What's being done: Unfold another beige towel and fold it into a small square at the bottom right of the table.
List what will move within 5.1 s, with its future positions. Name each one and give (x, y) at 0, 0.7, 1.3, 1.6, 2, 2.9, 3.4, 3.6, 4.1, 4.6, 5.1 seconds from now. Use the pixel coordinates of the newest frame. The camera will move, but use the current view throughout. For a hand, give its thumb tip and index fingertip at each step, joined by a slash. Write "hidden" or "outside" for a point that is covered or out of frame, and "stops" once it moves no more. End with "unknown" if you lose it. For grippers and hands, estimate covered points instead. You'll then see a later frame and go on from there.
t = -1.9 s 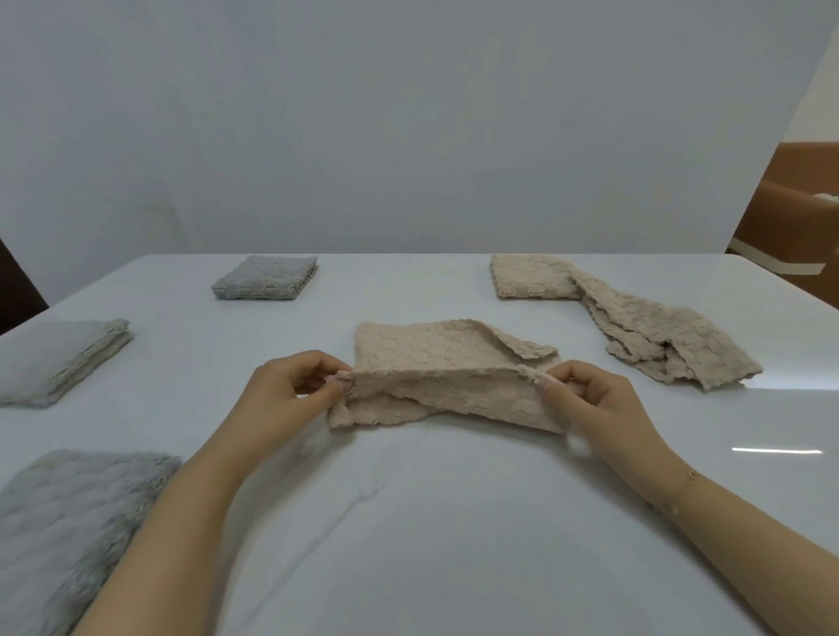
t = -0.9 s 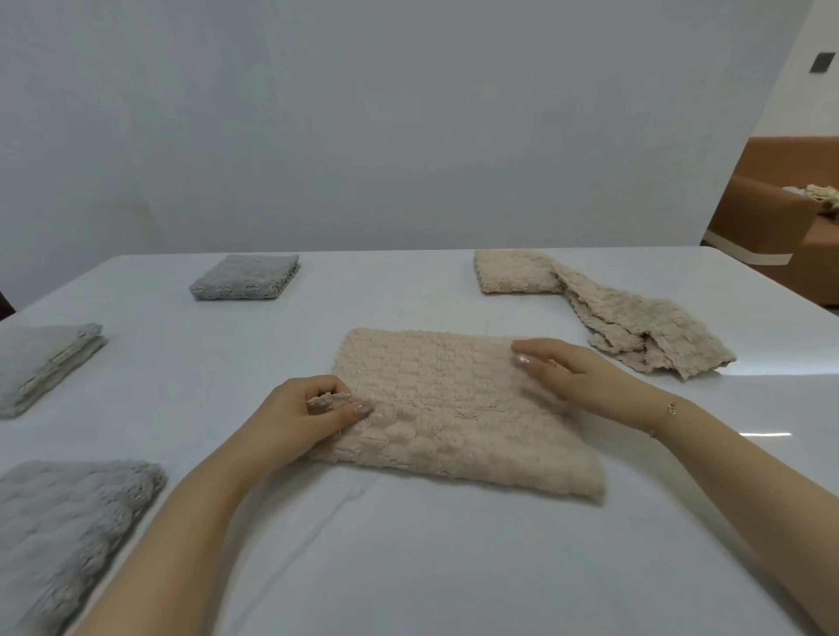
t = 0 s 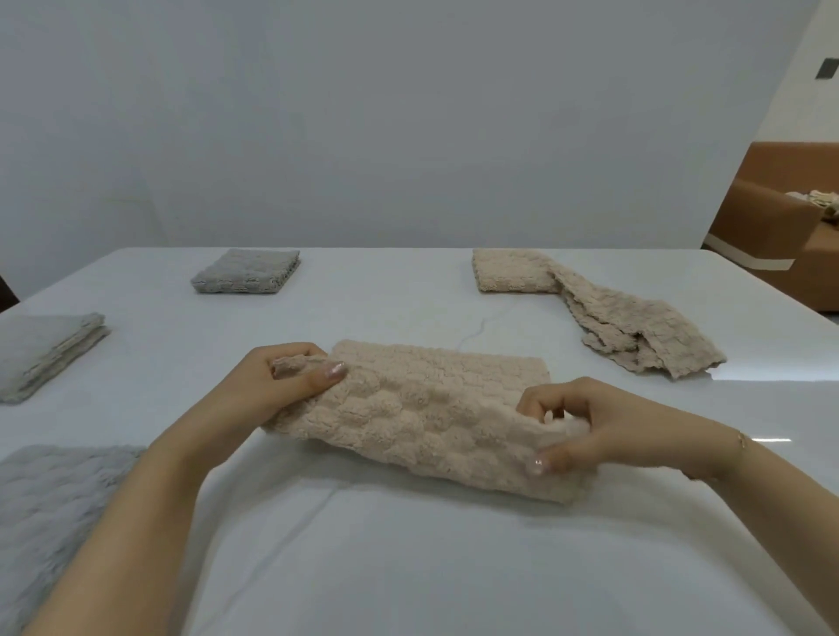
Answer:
beige textured towel: (433, 417) (437, 396) (439, 395) (441, 394) (434, 387) (448, 394) (433, 387) (432, 388) (477, 409) (415, 394) (405, 398)
left hand: (345, 367)/(342, 383) (344, 343)/(348, 336) (345, 335)/(336, 338) (344, 336)/(334, 338) (414, 349)/(418, 335) (365, 373)/(361, 349) (574, 445)/(556, 440) (555, 420)/(550, 424) (502, 399)/(498, 415) (331, 375)/(343, 359) (313, 372)/(321, 374)
right hand: (528, 474)/(540, 449) (521, 354)/(530, 370) (519, 354)/(536, 371) (516, 356)/(538, 361) (457, 355)/(463, 349) (530, 389)/(528, 350) (565, 413)/(545, 375) (592, 423)/(545, 372) (566, 420)/(545, 397) (419, 346)/(425, 360) (402, 348)/(412, 358)

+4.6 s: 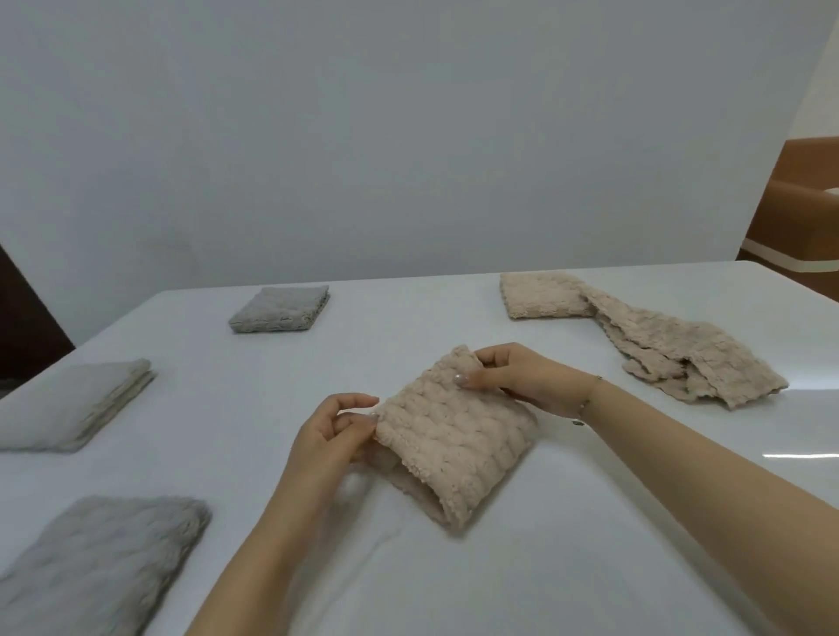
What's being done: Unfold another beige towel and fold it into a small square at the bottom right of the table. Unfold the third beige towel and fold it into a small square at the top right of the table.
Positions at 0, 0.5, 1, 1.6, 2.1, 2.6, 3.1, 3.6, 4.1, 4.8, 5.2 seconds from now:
beige textured towel: (455, 435) (439, 436) (439, 438) (457, 430) (454, 434) (446, 448) (637, 525) outside outside (668, 555) (668, 555)
left hand: (370, 419)/(380, 402) (350, 415)/(359, 416) (366, 432)/(364, 418) (440, 425)/(407, 386) (466, 432)/(408, 387) (401, 414)/(392, 413) (583, 514)/(540, 477) outside/(656, 499) (787, 610)/(701, 513) (651, 487)/(625, 417) (478, 397)/(470, 374)
right hand: (455, 384)/(462, 397) (437, 385)/(447, 393) (430, 385)/(437, 380) (468, 388)/(459, 371) (488, 410)/(502, 397) (482, 431)/(522, 430) (657, 464)/(633, 438) (801, 544)/(773, 497) (829, 556)/(773, 471) (744, 514)/(711, 435) (630, 365)/(641, 333)

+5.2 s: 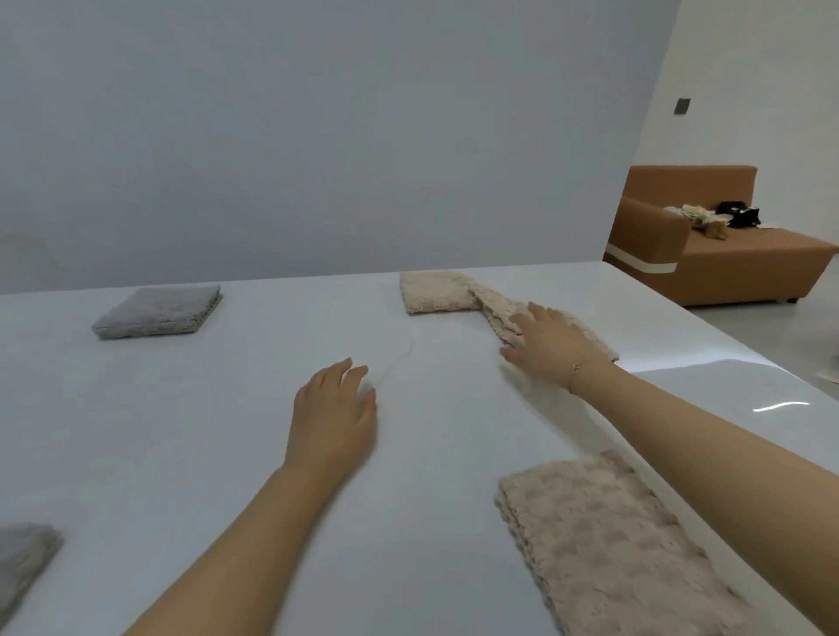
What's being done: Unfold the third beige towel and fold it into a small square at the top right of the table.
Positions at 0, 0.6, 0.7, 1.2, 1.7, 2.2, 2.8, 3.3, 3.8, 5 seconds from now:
beige textured towel: (514, 319) (466, 341) (430, 352) (370, 380) (386, 384) (354, 408) (349, 407) (347, 390) (327, 386) (348, 404)
left hand: (370, 385)/(364, 365) (305, 372)/(320, 356) (309, 370)/(319, 355) (313, 392)/(309, 378) (300, 368)/(301, 382) (257, 363)/(266, 367) (375, 455)/(368, 431) (272, 424)/(284, 418) (263, 390)/(267, 380) (255, 382)/(259, 408)
right hand: (505, 348)/(515, 321) (489, 349)/(485, 359) (456, 361)/(451, 363) (359, 357)/(340, 340) (394, 366)/(387, 358) (385, 327)/(378, 337) (388, 392)/(378, 369) (401, 328)/(392, 330) (370, 328)/(364, 320) (450, 369)/(459, 377)

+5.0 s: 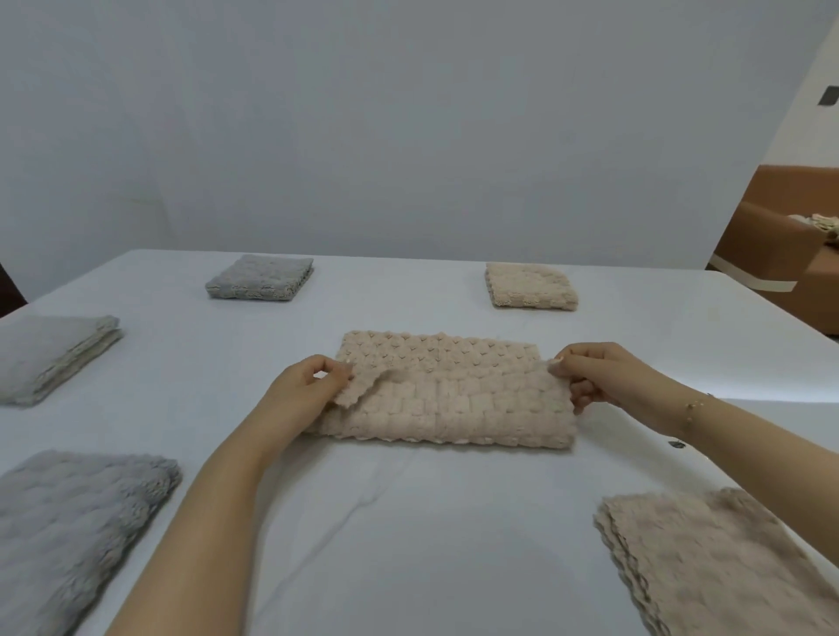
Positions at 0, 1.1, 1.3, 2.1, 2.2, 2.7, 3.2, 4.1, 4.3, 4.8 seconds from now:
beige textured towel: (446, 393) (443, 375) (445, 374) (439, 370) (440, 369) (444, 372) (442, 371) (475, 378) (459, 369) (417, 374)
left hand: (354, 358)/(353, 383) (359, 342)/(363, 342) (358, 337)/(352, 353) (348, 320)/(342, 316) (402, 334)/(401, 321) (382, 363)/(376, 333) (554, 413)/(546, 396) (483, 357)/(493, 375) (415, 341)/(431, 344) (352, 354)/(347, 349)
right hand: (549, 372)/(559, 381) (532, 338)/(536, 354) (535, 335)/(539, 350) (511, 319)/(513, 314) (472, 335)/(473, 325) (507, 364)/(516, 334) (546, 355)/(540, 339) (551, 379)/(532, 362) (518, 344)/(518, 345) (419, 323)/(429, 332)

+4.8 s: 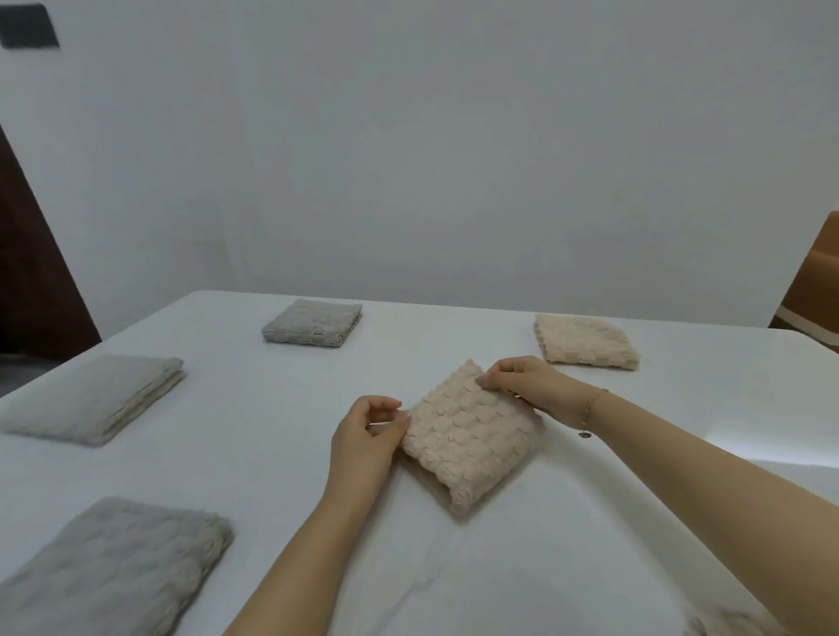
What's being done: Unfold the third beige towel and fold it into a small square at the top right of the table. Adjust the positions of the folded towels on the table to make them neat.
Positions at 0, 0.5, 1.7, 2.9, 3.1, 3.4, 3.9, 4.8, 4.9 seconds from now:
beige textured towel: (472, 437) (461, 439) (460, 444) (820, 454) outside outside outside outside outside
left hand: (406, 413)/(401, 407) (370, 397)/(377, 392) (414, 417)/(403, 404) (837, 449)/(787, 420) outside outside outside (654, 474)/(631, 397) (599, 496)/(578, 409)
right hand: (474, 382)/(484, 392) (461, 382)/(469, 394) (477, 444)/(514, 440) outside outside outside outside (760, 496)/(734, 422) (711, 525)/(679, 434)

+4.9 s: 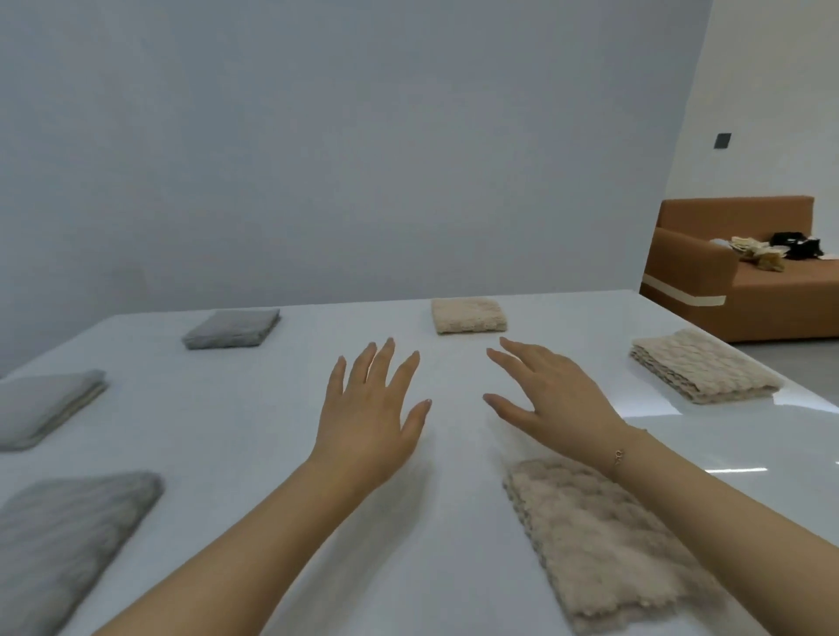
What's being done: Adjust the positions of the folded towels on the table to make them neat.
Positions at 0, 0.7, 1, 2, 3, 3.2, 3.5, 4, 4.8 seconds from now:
folded gray towel: (68, 544) (68, 544) (68, 544) (68, 544) outside outside outside (28, 580) (45, 561)
left hand: (425, 391)/(415, 340) (57, 503)/(69, 449) (8, 530)/(58, 467) outside outside outside outside outside outside
right hand: (490, 394)/(490, 351) (128, 506)/(142, 457) (79, 514)/(101, 483) (105, 430)/(114, 400) outside outside outside/(42, 447) (50, 521)/(82, 526) (29, 584)/(38, 585)

